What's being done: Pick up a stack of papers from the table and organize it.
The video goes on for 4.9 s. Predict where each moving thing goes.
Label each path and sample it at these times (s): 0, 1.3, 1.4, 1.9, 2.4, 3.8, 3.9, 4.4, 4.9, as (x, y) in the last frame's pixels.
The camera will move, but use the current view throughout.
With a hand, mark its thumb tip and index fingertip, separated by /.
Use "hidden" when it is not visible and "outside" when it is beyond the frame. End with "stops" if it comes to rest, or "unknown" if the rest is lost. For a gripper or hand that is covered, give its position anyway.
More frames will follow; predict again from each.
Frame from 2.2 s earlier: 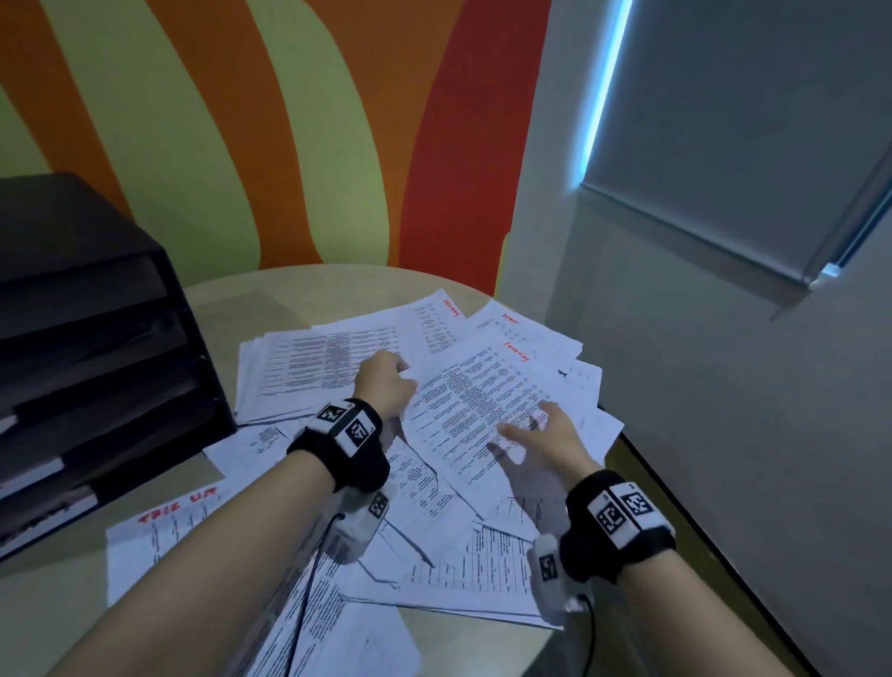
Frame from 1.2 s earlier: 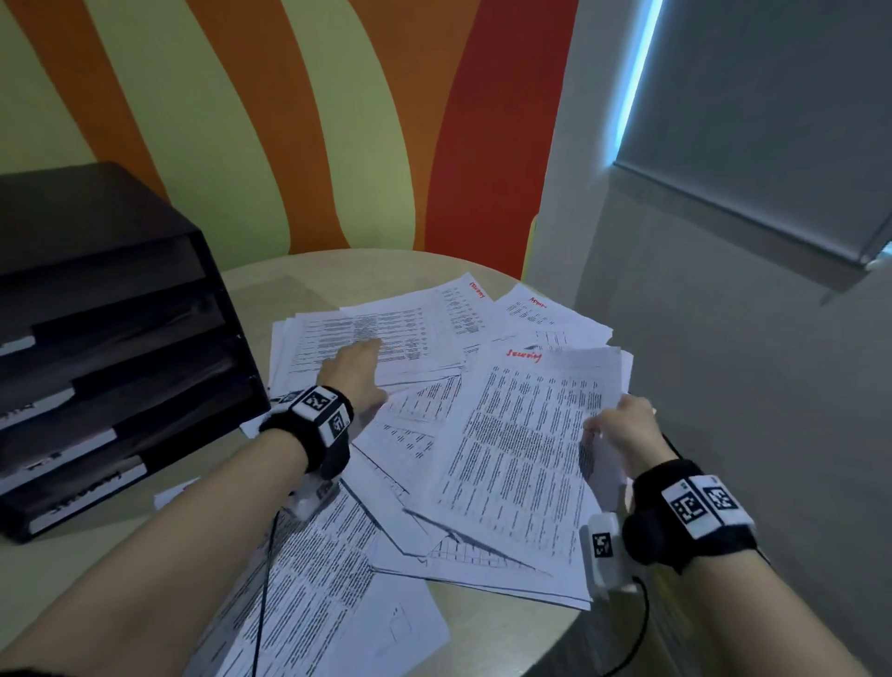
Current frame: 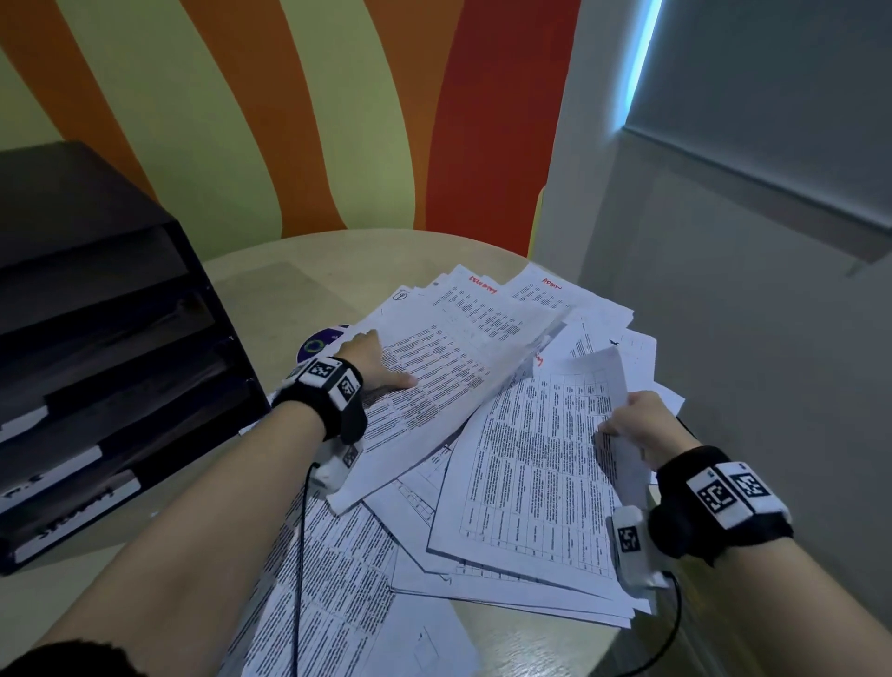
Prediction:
stack of printed papers: (537, 468) (569, 423) (569, 429) (551, 437) (491, 424) (643, 382) (628, 394) (585, 393) (525, 397)
printed paper sheet: (432, 384) (425, 473) (424, 471) (415, 435) (390, 378) hidden hidden hidden hidden
printed paper sheet: hidden hidden hidden hidden hidden (445, 451) (435, 385) (370, 283) (507, 393)
left hand: (419, 381)/(372, 337) (415, 371)/(394, 334) (415, 373)/(403, 342) (380, 317)/(386, 318) (395, 301)/(400, 307) (405, 367)/(396, 372) (375, 323)/(380, 316) (294, 249)/(299, 245) (426, 334)/(414, 323)
right hand: (613, 431)/(602, 424) (642, 387)/(638, 369) (641, 390)/(634, 371) (616, 401)/(613, 388) (556, 381)/(550, 373) (685, 400)/(694, 384) (677, 408)/(684, 391) (639, 398)/(638, 377) (581, 336)/(562, 347)

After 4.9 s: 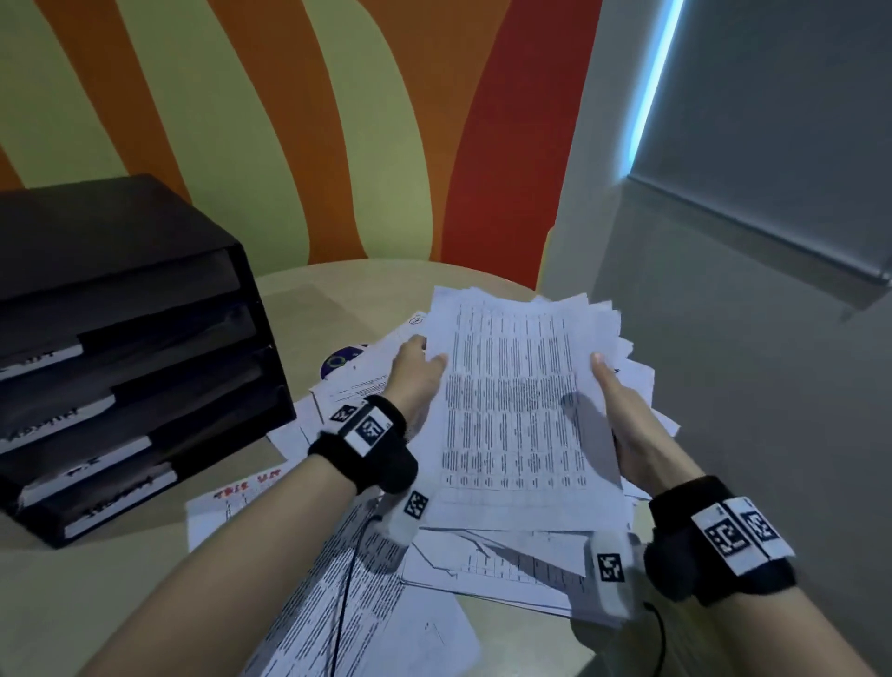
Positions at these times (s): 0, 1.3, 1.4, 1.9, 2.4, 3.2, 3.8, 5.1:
stack of printed papers: (530, 412) (619, 438) (617, 433) (636, 362) (579, 383) (599, 318) (449, 396) (594, 397)
printed paper sheet: hidden (428, 415) (418, 416) (396, 408) (387, 391) (383, 359) (436, 398) hidden
left hand: (441, 352)/(430, 342) (385, 411)/(356, 391) (375, 424)/(335, 422) (379, 499)/(353, 509) (355, 425)/(338, 386) (293, 223)/(272, 199) (354, 259)/(352, 259) (399, 391)/(377, 389)
right hand: (580, 356)/(564, 368) (681, 447)/(684, 430) (679, 441)/(681, 422) (685, 387)/(693, 362) (640, 400)/(646, 376) (635, 353)/(644, 348) (490, 362)/(495, 356) (647, 420)/(648, 420)

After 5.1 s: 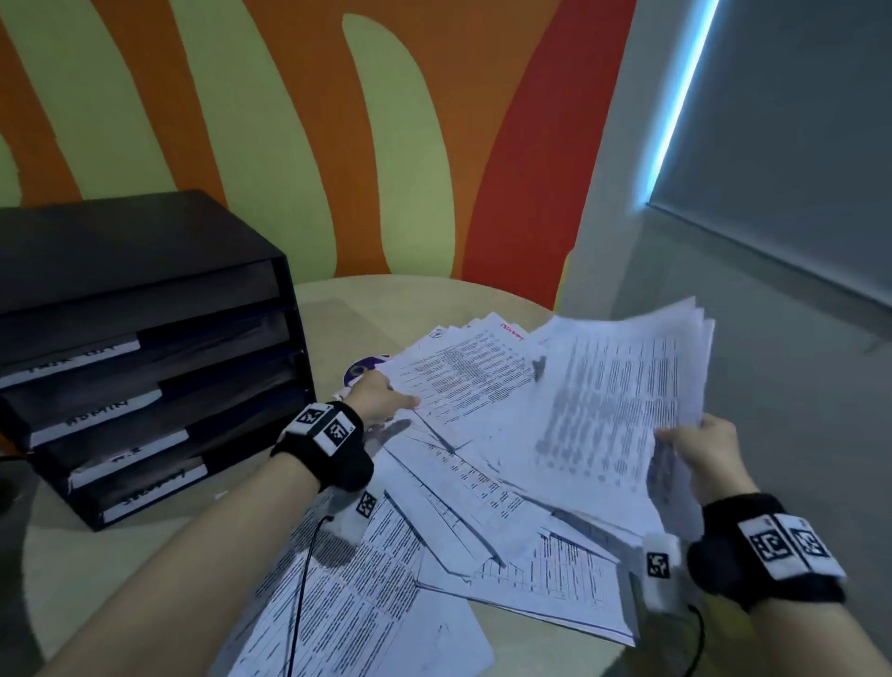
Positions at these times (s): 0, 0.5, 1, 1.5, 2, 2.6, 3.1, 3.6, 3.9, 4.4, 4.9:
stack of printed papers: (610, 416) (615, 445) (621, 433) (612, 453) (602, 452) (528, 393) (547, 306) (613, 394) (655, 478) (638, 480) (626, 482)
printed sheet with red heading: (460, 374) (473, 376) (460, 434) (458, 456) (450, 438) (505, 388) hidden hidden hidden hidden hidden
printed paper sheet: hidden hidden hidden hidden hidden hidden hidden (468, 449) (497, 450) (478, 473) (476, 373)
left hand: (421, 400)/(400, 397) (422, 409)/(395, 391) (404, 423)/(372, 416) (453, 419)/(429, 382) (416, 360)/(422, 367) (431, 323)/(433, 344) (453, 282)/(463, 259) (448, 386)/(437, 356) (465, 423)/(445, 391) (461, 417)/(437, 401) (416, 310)/(429, 312)
right hand: (663, 441)/(664, 441) (667, 469)/(668, 458) (680, 455)/(684, 455) (674, 466)/(674, 462) (662, 464)/(664, 458) (607, 389)/(589, 394) (620, 333)/(627, 289) (661, 427)/(670, 427) (717, 502)/(719, 489) (702, 503)/(702, 487) (686, 501)/(685, 480)

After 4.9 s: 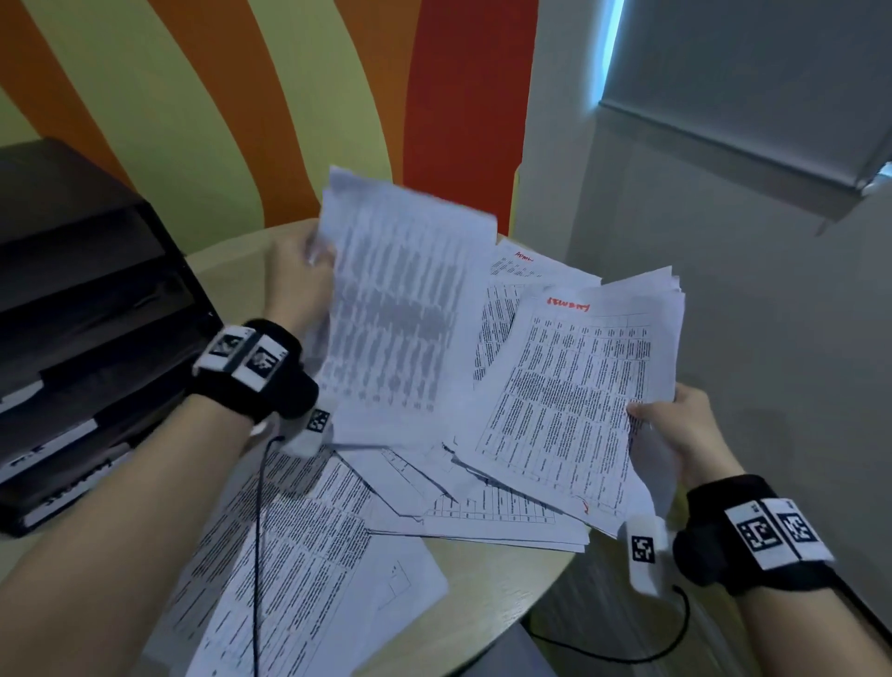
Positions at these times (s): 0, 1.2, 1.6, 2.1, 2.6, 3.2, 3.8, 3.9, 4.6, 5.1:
stack of printed papers: (574, 398) (559, 235) (577, 291) (643, 371) (632, 370) (549, 362) (525, 267) (526, 206) (561, 358) (575, 382)
printed paper sheet: (499, 318) hidden hidden (510, 337) (459, 325) (435, 322) hidden hidden hidden hidden
printed paper sheet: hidden hidden hidden (401, 323) hidden hidden hidden hidden (416, 326) (410, 340)
left hand: (326, 249)/(342, 250) (425, 177)/(439, 168) (439, 288)/(441, 290) (486, 360)/(446, 344) (406, 358)/(408, 354) (369, 312)/(368, 328) (421, 280)/(424, 261) (412, 242)/(406, 216) (369, 337)/(323, 316) (342, 369)/(320, 362)
right hand: (632, 407)/(630, 387) (636, 282)/(643, 228) (633, 334)/(622, 320) (707, 394)/(706, 377) (693, 395)/(687, 374) (605, 381)/(595, 360) (580, 292)/(579, 252) (590, 255)/(592, 210) (622, 371)/(619, 358) (635, 388)/(634, 374)

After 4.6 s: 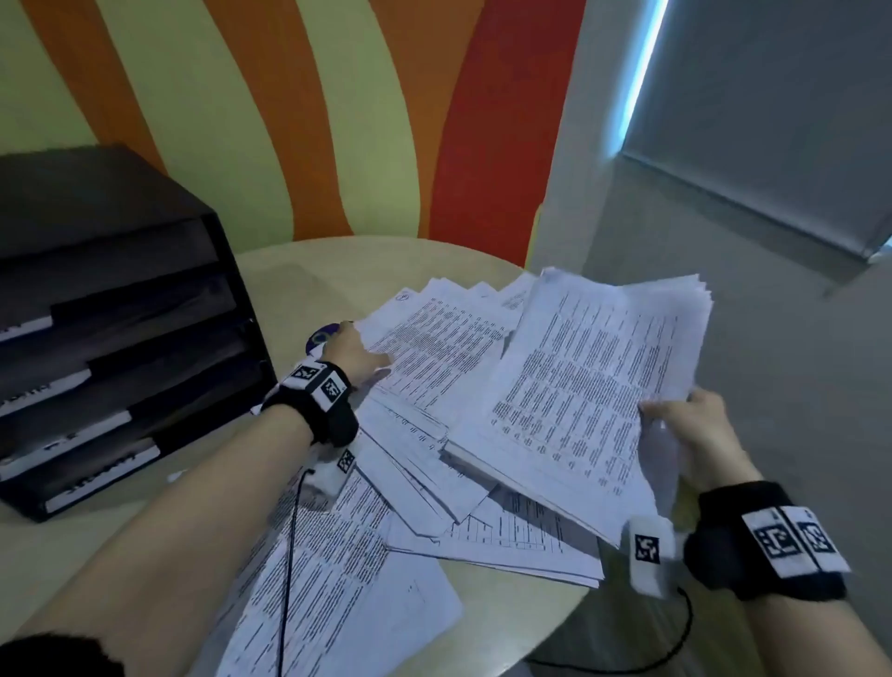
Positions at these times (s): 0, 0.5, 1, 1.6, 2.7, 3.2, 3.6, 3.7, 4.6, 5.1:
stack of printed papers: (583, 394) (593, 418) (611, 391) (651, 338) (543, 379) (504, 324) (494, 324) (511, 326) (566, 411) (556, 403)
printed paper sheet: (439, 349) (432, 362) (421, 381) (422, 387) (475, 342) hidden hidden hidden hidden hidden
printed sheet with black heading: hidden hidden hidden hidden hidden hidden hidden hidden (418, 365) (410, 265)
left hand: (394, 356)/(351, 332) (365, 385)/(344, 375) (390, 378)/(358, 366) (382, 384)/(362, 373) (399, 311)/(399, 316) (422, 310)/(430, 290) (420, 325)/(417, 308) (408, 344)/(402, 329) (360, 353)/(354, 348) (335, 279)/(335, 287)
right hand: (641, 411)/(640, 398) (653, 429)/(651, 415) (658, 401)/(662, 384) (691, 361)/(706, 356) (587, 370)/(583, 374) (569, 319)/(574, 284) (538, 347)/(534, 338) (561, 361)/(565, 356) (614, 416)/(618, 395) (605, 401)/(604, 382)

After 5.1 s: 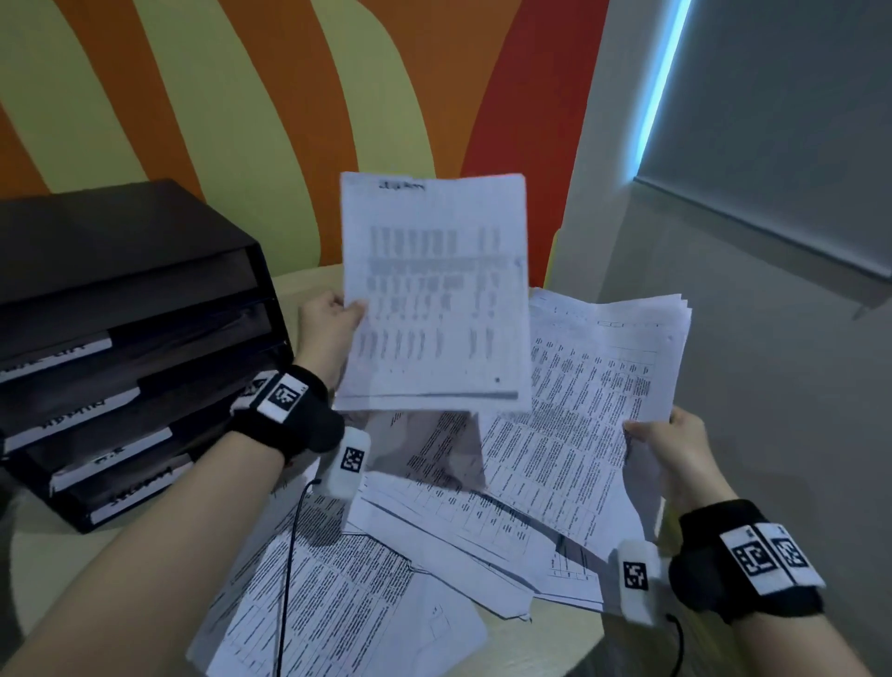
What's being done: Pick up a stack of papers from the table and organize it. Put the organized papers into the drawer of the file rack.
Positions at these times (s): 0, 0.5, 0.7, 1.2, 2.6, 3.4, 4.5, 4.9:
stack of printed papers: (578, 426) (523, 368) (514, 309) (488, 342) (396, 373) (362, 424) (271, 468) (275, 462)
printed sheet with black heading: (435, 290) (509, 363) hidden hidden hidden hidden hidden hidden
left hand: (364, 303)/(364, 311) (441, 362)/(446, 352) (438, 309)/(435, 293) (423, 278)/(427, 258) (309, 366)/(304, 332) (35, 303)/(14, 263) (50, 350)/(24, 282) (51, 349)/(24, 283)
right hand: (628, 425)/(627, 405) (591, 338)/(576, 328) (586, 315)/(584, 275) (554, 284)/(638, 182) (487, 354)/(485, 340) (451, 414)/(458, 415) (366, 484)/(346, 464) (347, 494)/(352, 481)

